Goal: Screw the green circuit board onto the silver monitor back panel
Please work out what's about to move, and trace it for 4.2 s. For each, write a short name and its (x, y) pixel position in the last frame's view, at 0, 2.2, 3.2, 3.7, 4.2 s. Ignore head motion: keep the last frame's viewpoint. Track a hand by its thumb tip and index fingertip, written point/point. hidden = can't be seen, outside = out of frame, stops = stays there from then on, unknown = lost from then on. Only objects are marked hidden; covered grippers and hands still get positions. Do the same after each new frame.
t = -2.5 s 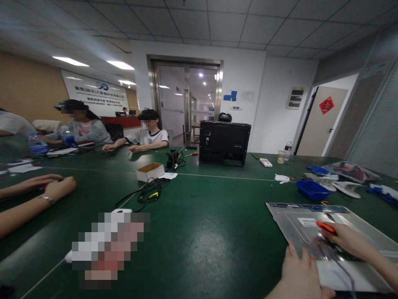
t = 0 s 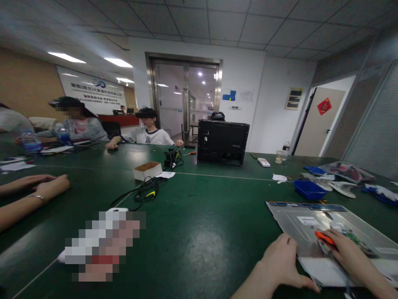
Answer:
silver monitor back panel: (333, 242) (303, 249) (220, 266) (210, 264) (209, 262)
orange-handled screwdriver: (326, 240) (238, 284) (250, 274) (255, 269) (244, 249)
left hand: (323, 296)/(301, 249) (218, 293)/(222, 268) (196, 238)/(201, 239) (186, 237)/(193, 238) (183, 244)/(186, 244)
right hand: (326, 242)/(315, 234) (251, 293)/(238, 257) unknown

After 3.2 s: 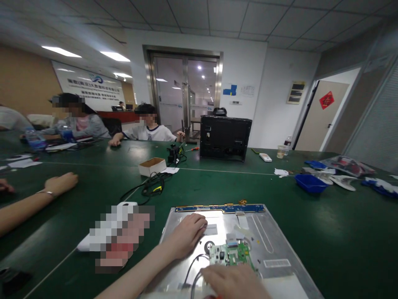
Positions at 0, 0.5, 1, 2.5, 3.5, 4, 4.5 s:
silver monitor back panel: (227, 253) (217, 251) stops
green circuit board: (231, 257) (231, 257) (231, 257) (231, 257) (231, 257) (231, 257) (217, 254)
orange-handled screwdriver: (254, 260) (259, 255) (249, 238) (204, 222) (241, 216) (240, 218) (251, 269)
left hand: (203, 228)/(208, 229) (194, 227)/(200, 228) (191, 234)/(194, 234) (194, 267)/(194, 264) (196, 232)/(198, 226) (203, 232)/(203, 231) (197, 240)/(197, 238)

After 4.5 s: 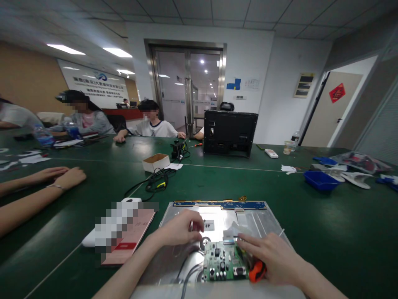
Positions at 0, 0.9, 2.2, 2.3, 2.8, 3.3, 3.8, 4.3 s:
green circuit board: (225, 260) (225, 233) (226, 258) (226, 258) (226, 258) (224, 261) (225, 260) (229, 254)
orange-handled screwdriver: (257, 269) (254, 237) (253, 257) (255, 251) (254, 257) (251, 255) (253, 260) (288, 222)
left hand: (201, 237)/(202, 236) (205, 242)/(204, 248) (205, 250)/(209, 242) (205, 251)/(209, 243) (206, 246)/(208, 242) (207, 242)/(208, 242) (209, 250)/(209, 243) (206, 221)/(202, 228)
right hand: (259, 274)/(234, 245) (248, 238)/(242, 242) (251, 280)/(235, 234) (252, 272)/(237, 231) (250, 280)/(237, 237) (247, 279)/(234, 242) (253, 285)/(235, 239) (270, 215)/(259, 218)

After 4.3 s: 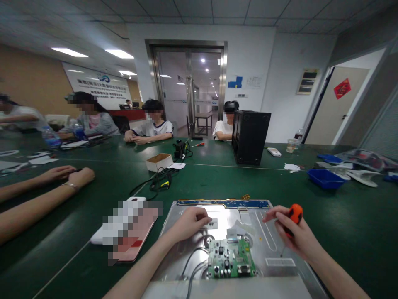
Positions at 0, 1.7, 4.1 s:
orange-handled screwdriver: (292, 221) (244, 201) (278, 219)
left hand: (210, 220)/(206, 227) (208, 215)/(211, 218) (212, 216)/(214, 218)
right hand: (274, 214)/(263, 217) (242, 188)/(230, 207) (254, 218)/(236, 237)

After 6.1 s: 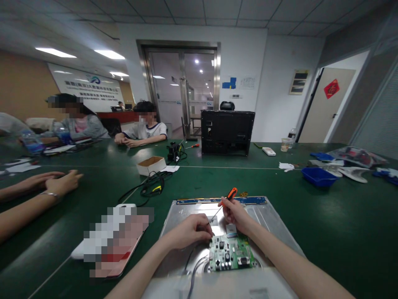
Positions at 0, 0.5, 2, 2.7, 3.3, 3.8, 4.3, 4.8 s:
orange-handled screwdriver: (228, 198) (229, 198) (219, 182) (216, 200) (215, 206) stops
right hand: (220, 197)/(220, 206) (220, 198)/(220, 206) (208, 192)/(213, 184) (209, 207)/(212, 195) (210, 216)/(209, 204) (210, 215)/(211, 203) (209, 216)/(209, 204) (208, 217)/(206, 203)

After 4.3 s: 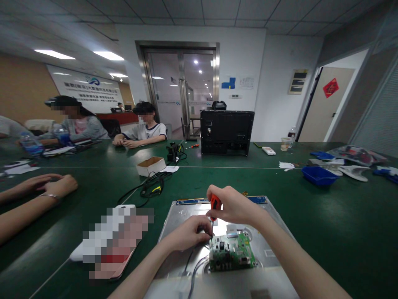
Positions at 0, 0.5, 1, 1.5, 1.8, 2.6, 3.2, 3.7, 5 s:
right hand: (209, 216)/(209, 204) (208, 217)/(206, 203) (212, 212)/(208, 205) (218, 213)/(209, 207) (215, 212)/(210, 206) (217, 213)/(208, 206) (214, 216)/(208, 206) (211, 215)/(210, 206) (216, 217)/(208, 207)

